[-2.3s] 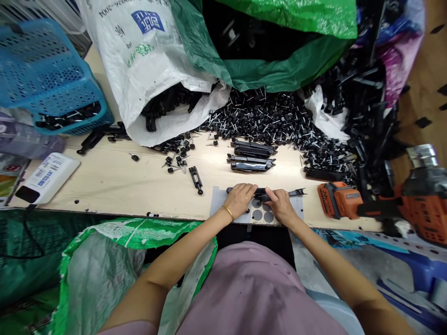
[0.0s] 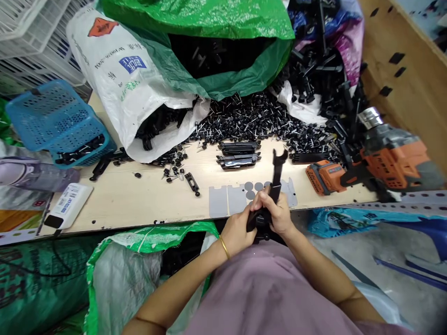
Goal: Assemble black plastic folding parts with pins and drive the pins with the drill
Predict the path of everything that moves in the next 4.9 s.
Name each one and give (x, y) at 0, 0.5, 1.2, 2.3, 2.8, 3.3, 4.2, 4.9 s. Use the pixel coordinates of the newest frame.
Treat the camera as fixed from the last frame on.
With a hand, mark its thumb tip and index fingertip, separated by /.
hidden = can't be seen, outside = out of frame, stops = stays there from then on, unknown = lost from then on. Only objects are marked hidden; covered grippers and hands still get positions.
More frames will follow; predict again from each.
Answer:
black plastic folding assembly: (269, 200) (266, 198) (258, 202) (249, 178) (258, 227) (246, 235) (240, 186) (242, 180)
left hand: (255, 227)/(260, 208) (246, 219)/(255, 198) (239, 217)/(255, 205) (242, 198)/(234, 179) (242, 235)/(251, 208) (247, 256)/(244, 229) (252, 189)/(251, 178) (255, 182)/(246, 171)
right hand: (261, 193)/(260, 206) (254, 195)/(250, 204) (245, 195)/(250, 209) (262, 181)/(270, 164) (272, 224)/(274, 219) (247, 254)/(259, 251) (274, 166)/(274, 162) (266, 169)/(264, 171)

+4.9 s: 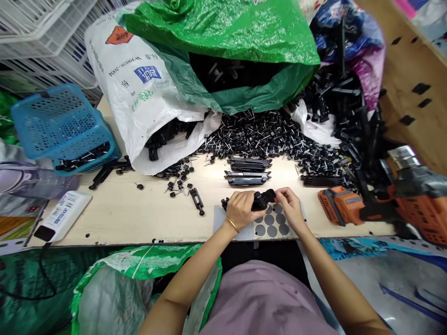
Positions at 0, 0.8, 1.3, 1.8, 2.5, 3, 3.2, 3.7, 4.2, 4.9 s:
black plastic folding assembly: (251, 201) (246, 198) (245, 195) (246, 195) (244, 192) stops
long black plastic channel piece: hidden hidden hidden hidden (254, 148) (284, 209) (288, 219) (303, 216) (289, 209) (299, 207)
short black plastic link: hidden hidden hidden hidden hidden (207, 218) (228, 224) (269, 213) (275, 205) (283, 201)
left hand: (268, 208)/(258, 195) (261, 205)/(250, 195) (260, 200)/(264, 184) (262, 207)/(261, 187) (160, 155)/(154, 149) (208, 222)/(206, 214) (233, 226)/(232, 218) (269, 220)/(267, 215) (278, 210)/(278, 200) (286, 203)/(286, 194)
right hand: (279, 194)/(276, 195) (280, 199)/(277, 198) (285, 184)/(282, 184) (215, 86)/(204, 64) (265, 151)/(266, 152) (296, 209)/(296, 206) (299, 218)/(298, 214) (299, 199)/(296, 191) (292, 214)/(287, 202) (301, 215)/(297, 197)

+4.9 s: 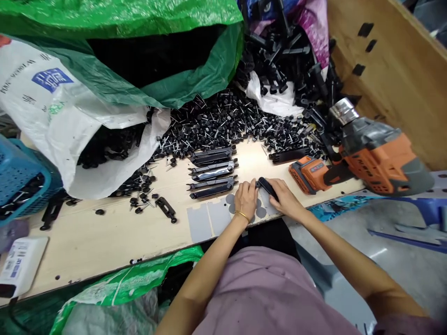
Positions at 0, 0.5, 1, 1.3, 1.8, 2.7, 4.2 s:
long black plastic channel piece: (269, 190) (271, 187) (271, 188) (271, 186) (271, 185) (269, 184) (244, 204)
left hand: (257, 189)/(256, 179) (259, 186)/(257, 177) (262, 184)/(258, 177) (264, 181)/(266, 174) (262, 180)/(263, 171) (260, 183)/(258, 174) (233, 213)/(244, 197)
right hand: (273, 197)/(264, 180) (272, 195)/(266, 178) (272, 196)/(266, 178) (272, 195)/(267, 176) (272, 193)/(268, 173) (272, 192)/(264, 173) (308, 113)/(318, 105)

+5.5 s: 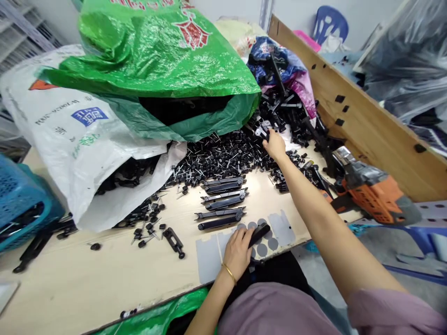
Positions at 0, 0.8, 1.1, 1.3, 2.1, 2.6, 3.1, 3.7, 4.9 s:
long black plastic channel piece: (256, 235) (245, 241) (248, 241) (252, 245) (261, 269) (258, 254) (247, 244) (240, 240) (240, 240)
short black plastic link: hidden (261, 264) (265, 272) (268, 277) (282, 309) (261, 295) (246, 276) (232, 259) (232, 259)
black plastic forked arm: (265, 131) (270, 218) (270, 216) (280, 211) (270, 218) (282, 221) (277, 230) stops
left hand: (248, 246)/(255, 228) (258, 238)/(256, 236) (261, 243)/(255, 235) (265, 252)/(261, 241) (268, 276)/(266, 254) (256, 263)/(262, 248) (242, 251)/(249, 235) (183, 221)/(185, 210) (192, 239)/(182, 232)
right hand: (267, 139)/(269, 131) (278, 225)/(268, 219) (266, 224)/(274, 227) (278, 221)/(274, 227) (267, 231)/(266, 247) (276, 228)/(270, 237) (265, 250)/(259, 235) (265, 180)/(263, 173) (269, 198)/(263, 194)

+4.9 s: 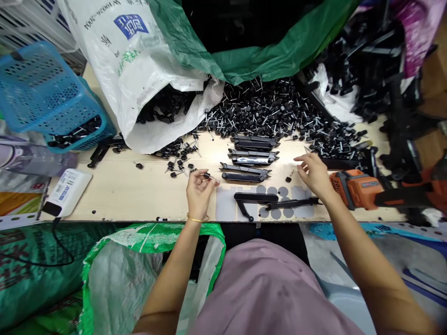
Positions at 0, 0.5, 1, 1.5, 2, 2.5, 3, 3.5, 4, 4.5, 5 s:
long black plastic channel piece: (256, 197) (256, 197) (259, 198) (255, 198) (258, 199) (258, 197) (253, 200) (259, 241) (255, 226) (255, 216) (257, 233)
black plastic forked arm: (294, 203) (291, 204) (298, 203) (298, 203) (297, 203) (297, 204) (298, 207) (282, 250) (270, 225) (277, 214) (280, 231)
black-headed metal pin: (207, 176) (227, 194) hidden hidden hidden hidden hidden hidden hidden hidden hidden
black-headed metal pin: (289, 178) (287, 186) (285, 196) hidden hidden hidden hidden hidden hidden hidden hidden
left hand: (216, 180)/(207, 172) (232, 196)/(228, 191) (236, 205)/(241, 194) (247, 206)/(240, 191) (248, 204)/(241, 193) (246, 201)/(240, 189) (260, 211)/(272, 196) (263, 258)/(275, 231) (263, 268)/(260, 220) (267, 238)/(264, 206) (267, 249)/(264, 217)
right hand: (300, 168)/(294, 162) (296, 189)/(291, 187) (290, 196)/(290, 191) (284, 207)/(275, 200) (280, 209)/(276, 196) (280, 208)/(278, 196) (277, 214)/(275, 197) (279, 255)/(293, 252) (259, 256)/(271, 251) (272, 235)/(281, 224) (268, 246)/(282, 234)

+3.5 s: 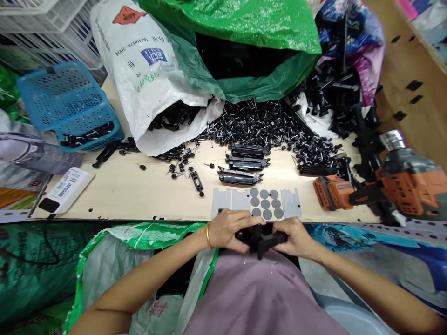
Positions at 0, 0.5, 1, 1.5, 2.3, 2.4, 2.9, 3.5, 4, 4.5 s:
black plastic folding assembly: (240, 178) (240, 178) (240, 178) (240, 178) (240, 178) (240, 178) (240, 178) (242, 175) (248, 172) (246, 170)
long black plastic channel piece: (251, 234) (247, 215) (248, 209) (249, 222) (245, 205) (245, 199) (251, 197) (241, 191) (247, 186) (246, 185)
black plastic forked arm: (272, 241) (259, 213) (267, 206) (269, 219) (258, 199) (261, 195) (261, 195) (247, 185) (251, 180) (250, 179)
left hand: (253, 245)/(264, 220) (251, 234)/(251, 205) (257, 222)/(254, 195) (256, 229)/(254, 201) (258, 214)/(251, 191) (261, 208)/(258, 190) (248, 210)/(253, 195) (238, 199)/(222, 166) (244, 197)/(228, 164) (173, 131)/(175, 123)
right hand: (269, 244)/(281, 242) (250, 235)/(261, 236) (261, 221)/(270, 214) (258, 229)/(270, 222) (277, 195)/(268, 181) (294, 190)/(291, 179) (270, 206)/(270, 198) (260, 195)/(269, 174) (261, 190)/(263, 164) (293, 165)/(296, 155)

